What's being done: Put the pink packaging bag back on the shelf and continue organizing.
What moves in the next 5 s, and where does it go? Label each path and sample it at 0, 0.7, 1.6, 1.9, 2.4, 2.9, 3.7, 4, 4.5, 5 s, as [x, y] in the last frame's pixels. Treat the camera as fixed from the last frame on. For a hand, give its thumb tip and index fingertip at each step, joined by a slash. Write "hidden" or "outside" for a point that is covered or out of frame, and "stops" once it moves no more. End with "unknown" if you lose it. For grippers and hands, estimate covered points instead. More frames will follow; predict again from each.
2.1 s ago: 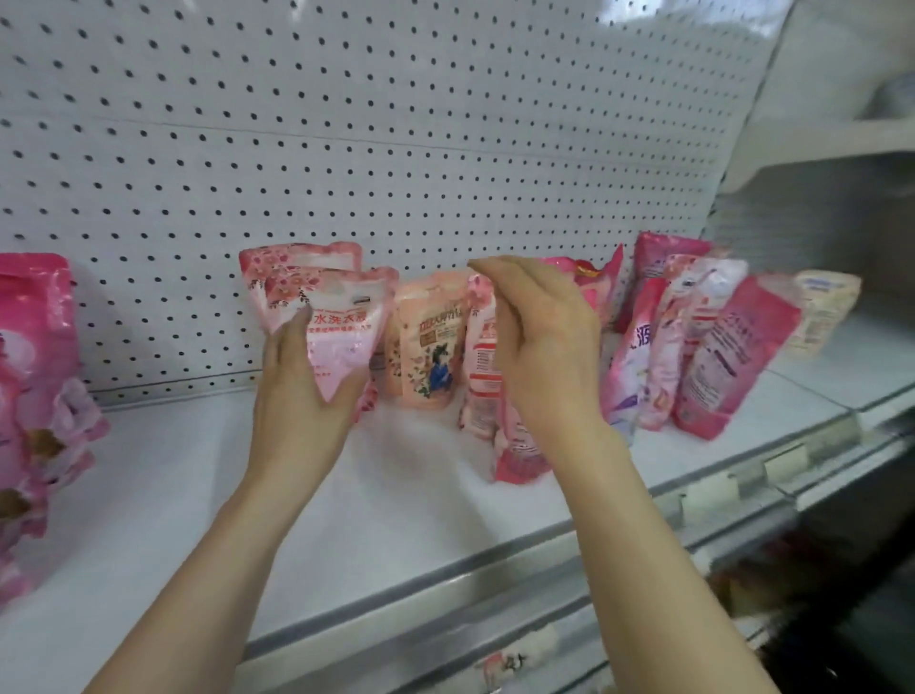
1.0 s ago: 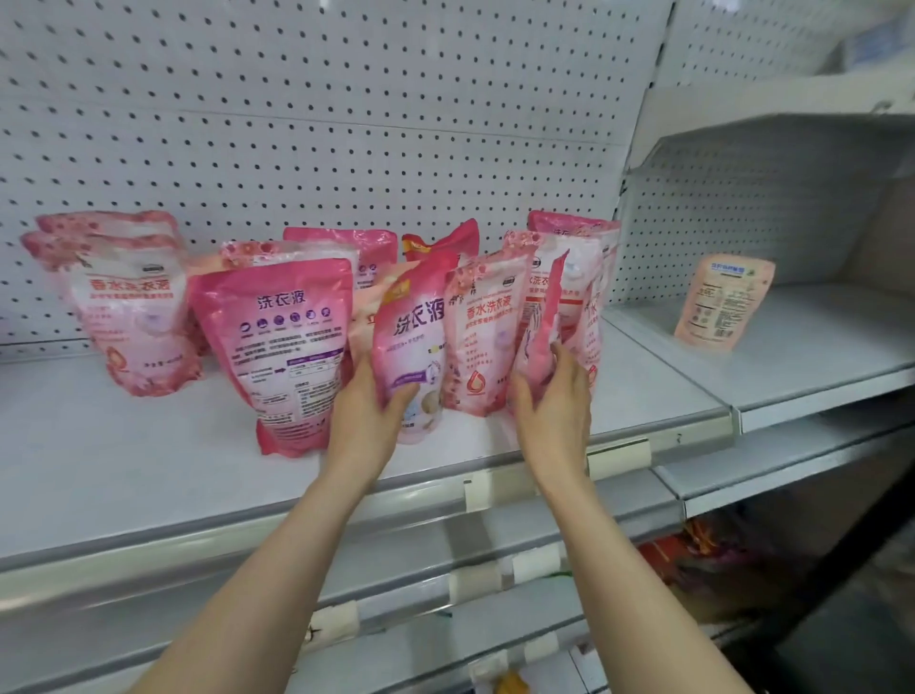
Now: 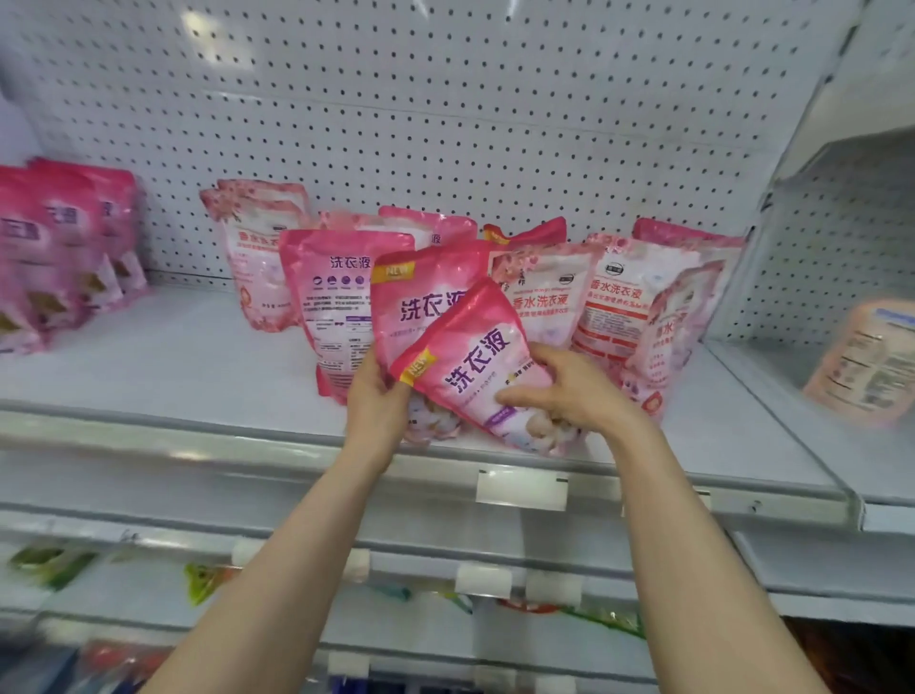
hot pink baby detergent pouch: [419, 312] [253, 440] outside outside [15, 280] [86, 254] [160, 250] [155, 251] stops
hot pink baby detergent pouch: [483, 369] [440, 424] [172, 285] [170, 257] [183, 211] [139, 179] stops
left hand: [421, 356]/[408, 337] [236, 464]/[227, 432] outside outside outside [45, 258]/[40, 225] outside outside [26, 276]/[40, 261] [214, 406]/[232, 388]
right hand: [494, 398]/[506, 356] [458, 400]/[439, 400] [155, 291]/[193, 250] [157, 243]/[195, 217] [186, 222]/[219, 188] [71, 171]/[50, 164] [137, 186]/[145, 187] [133, 190]/[143, 177] [147, 283]/[156, 263] [330, 450]/[346, 422]

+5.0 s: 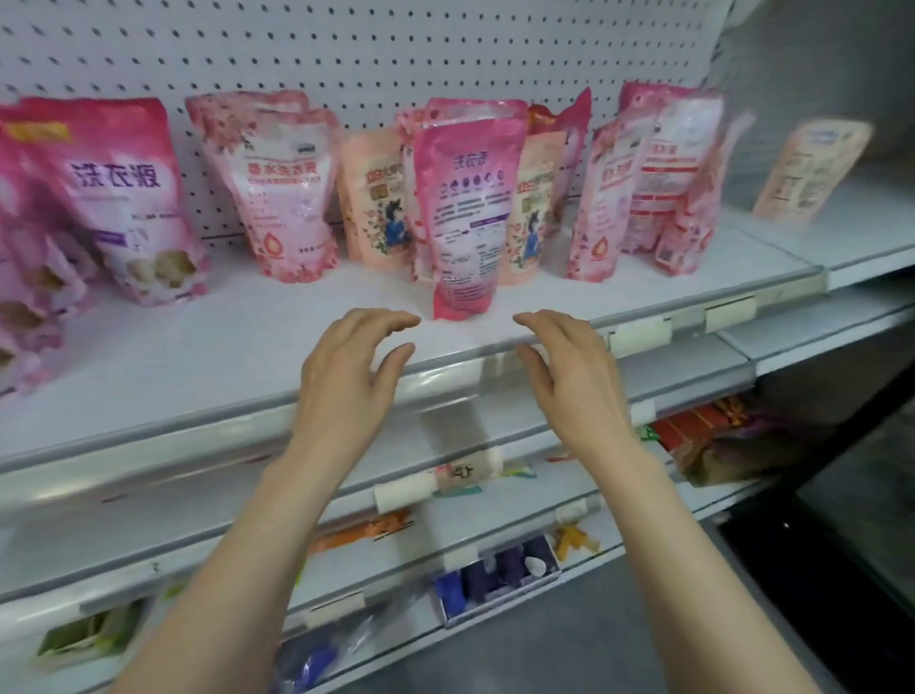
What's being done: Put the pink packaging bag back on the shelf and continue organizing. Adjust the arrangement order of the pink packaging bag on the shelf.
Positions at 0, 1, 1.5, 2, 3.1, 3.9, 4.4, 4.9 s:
light pink floral detergent pouch: [701, 200] [701, 200] [701, 200] [698, 193] [748, 177] [801, 388] [647, 497] [271, 367]
light pink floral detergent pouch: hidden [696, 156] [696, 156] [709, 164] [822, 163] [867, 284] [762, 347] [447, 277]
left hand: [405, 345]/[415, 322] [794, 272]/[806, 245] [741, 251]/[744, 228] [712, 230]/[688, 204] [767, 192]/[753, 188] [813, 410]/[796, 396] [668, 529]/[616, 511] [275, 394]/[235, 366]
right hand: [528, 349]/[525, 321] [876, 272]/[868, 253] [744, 169]/[738, 149] [712, 162]/[700, 157] [812, 143]/[807, 146] [827, 254]/[834, 256] [714, 300]/[721, 308] [429, 248]/[427, 260]

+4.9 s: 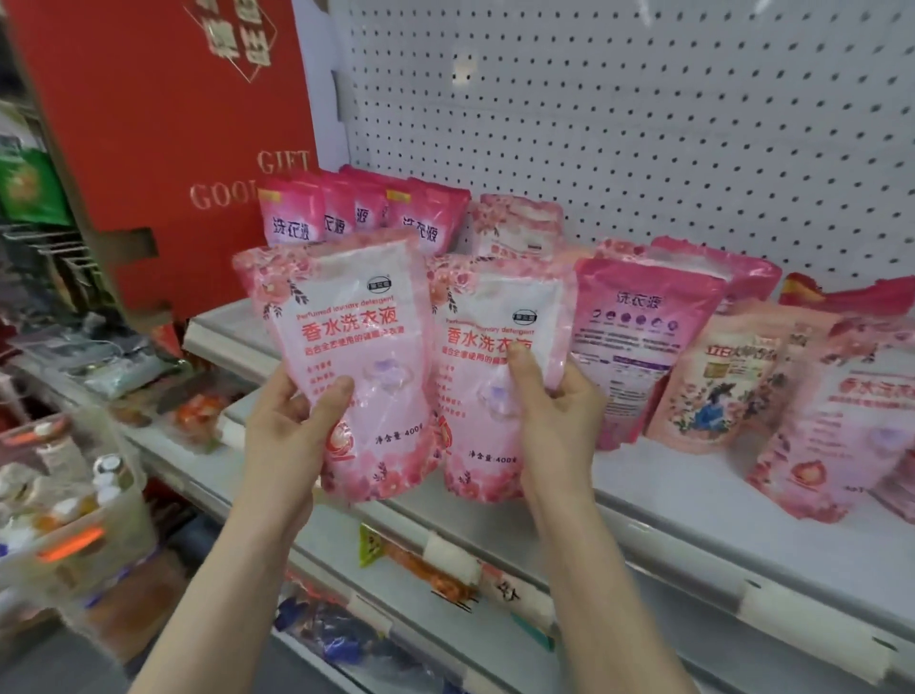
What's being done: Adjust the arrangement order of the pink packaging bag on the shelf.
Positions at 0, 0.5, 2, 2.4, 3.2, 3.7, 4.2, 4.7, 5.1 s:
light pink floral detergent pouch: [518, 236] hidden [494, 214] [513, 217] stops
light pink floral detergent pouch: [355, 366] [342, 271] [373, 267] [378, 274] [412, 299] [469, 294] [474, 301] stops
light pink floral detergent pouch: [497, 375] [475, 290] [506, 258] stops
hot pink baby detergent pouch: [632, 343] [632, 343] [632, 343] [632, 343] [632, 343] [632, 343] [632, 343] [632, 343] [614, 347]
left hand: [344, 383]/[335, 353] [326, 284]/[327, 265] [353, 272]/[359, 258] [361, 279]/[366, 263] [397, 303]/[397, 280] [452, 352]/[449, 300] [458, 362]/[463, 312] [458, 378]/[460, 349] [585, 411]/[581, 355]
right hand: [515, 349]/[505, 356] [479, 262]/[473, 257] [493, 213]/[490, 213] [518, 216]/[517, 209] [471, 193]/[477, 174] [474, 228]/[488, 221] [489, 232]/[495, 225] [565, 414]/[580, 382] [778, 515]/[801, 485]

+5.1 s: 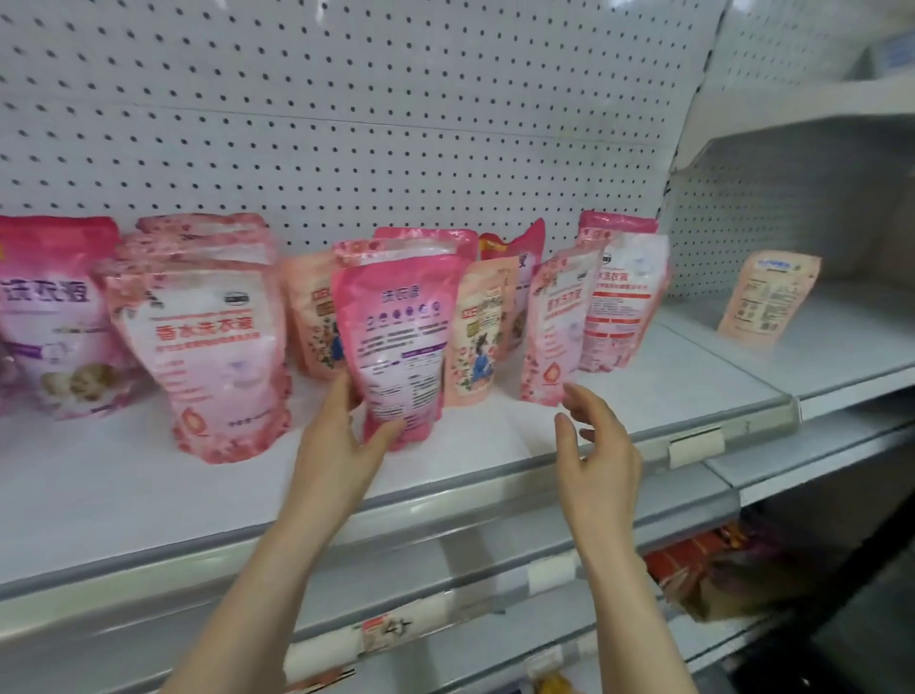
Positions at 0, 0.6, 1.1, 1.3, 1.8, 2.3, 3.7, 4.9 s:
hot pink baby detergent pouch: [400, 346] [540, 330] [574, 364] [557, 369] [553, 402] [566, 397] [476, 443] outside
light pink floral detergent pouch: [558, 323] [570, 312] [592, 291] [624, 324] [630, 324] [665, 319] [566, 353] [206, 403]
left hand: [402, 418]/[370, 366] [526, 409]/[486, 364] [533, 389]/[500, 355] [504, 385]/[491, 381] [537, 345]/[508, 377] [545, 379]/[541, 369] [460, 425]/[427, 415] outside
right hand: [566, 417]/[567, 388] [535, 359]/[582, 318] [586, 342]/[570, 333] [620, 360]/[607, 332] [622, 340]/[619, 326] [669, 318]/[658, 314] [571, 361]/[544, 332] [199, 389]/[238, 358]

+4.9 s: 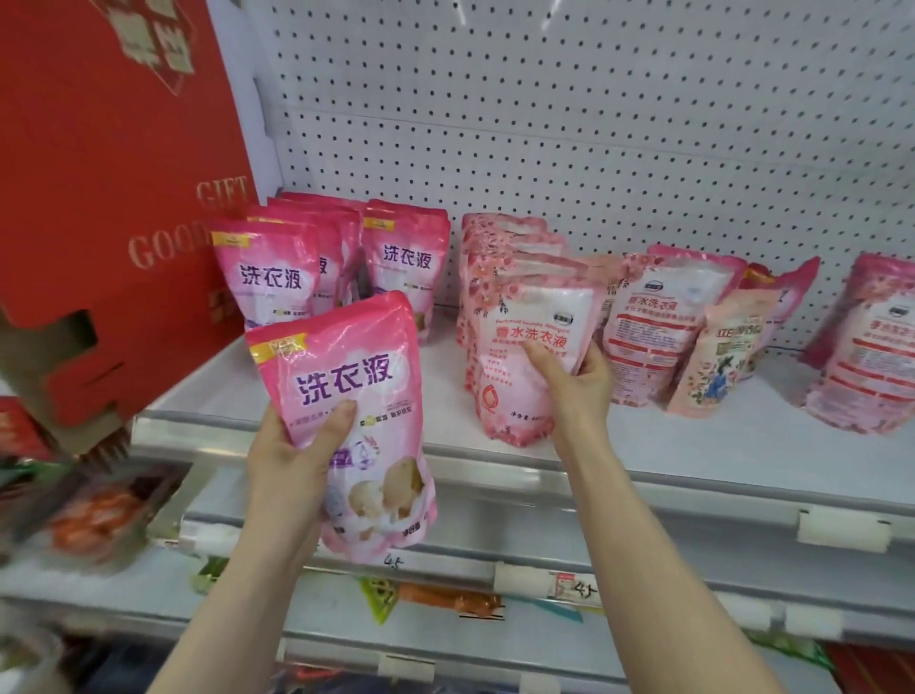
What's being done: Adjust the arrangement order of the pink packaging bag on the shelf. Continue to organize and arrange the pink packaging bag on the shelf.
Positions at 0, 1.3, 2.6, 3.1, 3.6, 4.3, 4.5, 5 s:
hot pink baby detergent pouch: [355, 426] [383, 293] [410, 286] stops
light pink floral detergent pouch: [529, 358] [543, 342] stops
light pink floral detergent pouch: [658, 326] [658, 326] [658, 326] [658, 326] [671, 333] [662, 353] [663, 350] [670, 350]
hot pink baby detergent pouch: [703, 260] [703, 260] [703, 260] [703, 260] [710, 279] [748, 275] [753, 270] [783, 262]
hot pink baby detergent pouch: [779, 301] [779, 301] [779, 301] [779, 301] [779, 301] [785, 328] [820, 311] [820, 311]
peach illustrated detergent pouches: [606, 279] [606, 279] [606, 279] [606, 279] [606, 279] [606, 279] [606, 279] [648, 295]
left hand: [350, 408]/[334, 385] [279, 229]/[289, 215] [599, 364]/[624, 343] [698, 353]/[695, 309] [684, 273]/[677, 258] [670, 283]/[671, 277] stops
right hand: [525, 346]/[547, 331] [387, 236]/[384, 239] [767, 363]/[755, 326] [741, 324]/[734, 280] [724, 280]/[745, 283] [809, 265]/[791, 263] [794, 255]/[771, 243] [622, 278]/[623, 273]

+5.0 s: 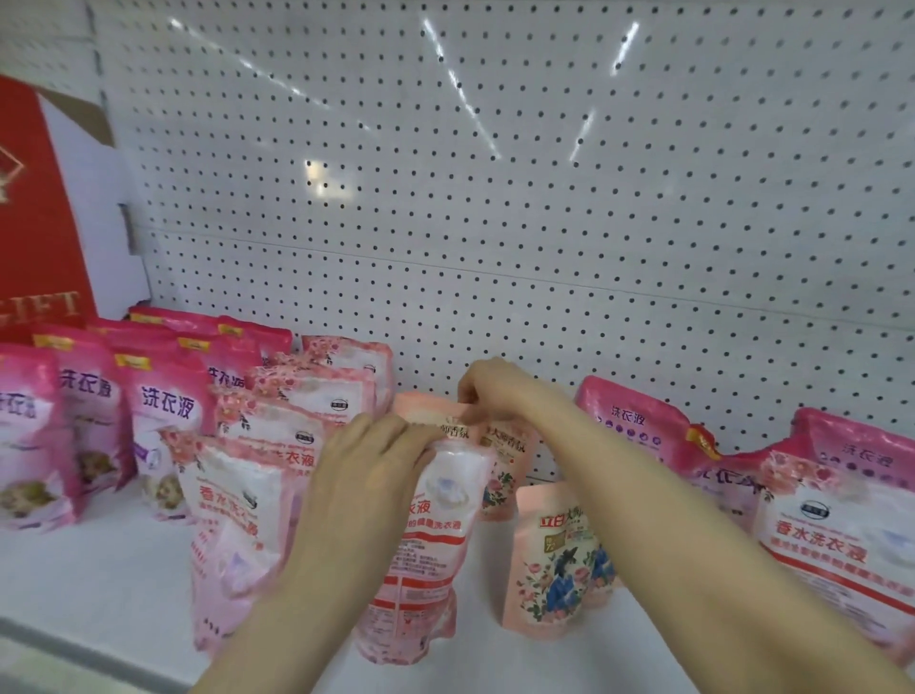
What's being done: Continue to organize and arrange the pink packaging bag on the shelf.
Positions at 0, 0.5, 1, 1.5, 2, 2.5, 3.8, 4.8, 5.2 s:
light pink floral detergent pouch: [240, 537] [240, 537] [240, 537] [240, 537] [236, 564] [246, 562] [243, 543] stops
light pink floral detergent pouch: [426, 551] [452, 540] [457, 546] [434, 526] [440, 501] [415, 454] [401, 471] [412, 430] [354, 386]
peach illustrated detergent pouches: [489, 446] [569, 456] [511, 480] stops
left hand: [419, 459]/[428, 442] [460, 440]/[468, 433] [447, 442]/[472, 443] [355, 425]/[390, 408] [285, 478]/[282, 453] [282, 469]/[280, 466] [290, 346]/[306, 342] [338, 367]/[342, 366] [295, 365]/[310, 364]
right hand: [462, 422]/[468, 416] [599, 452]/[605, 442] [502, 399]/[468, 391] [465, 457]/[499, 442] [448, 437]/[463, 432] [429, 414]/[430, 379] [410, 422]/[425, 413] [425, 375]/[427, 354] [222, 467]/[260, 474]

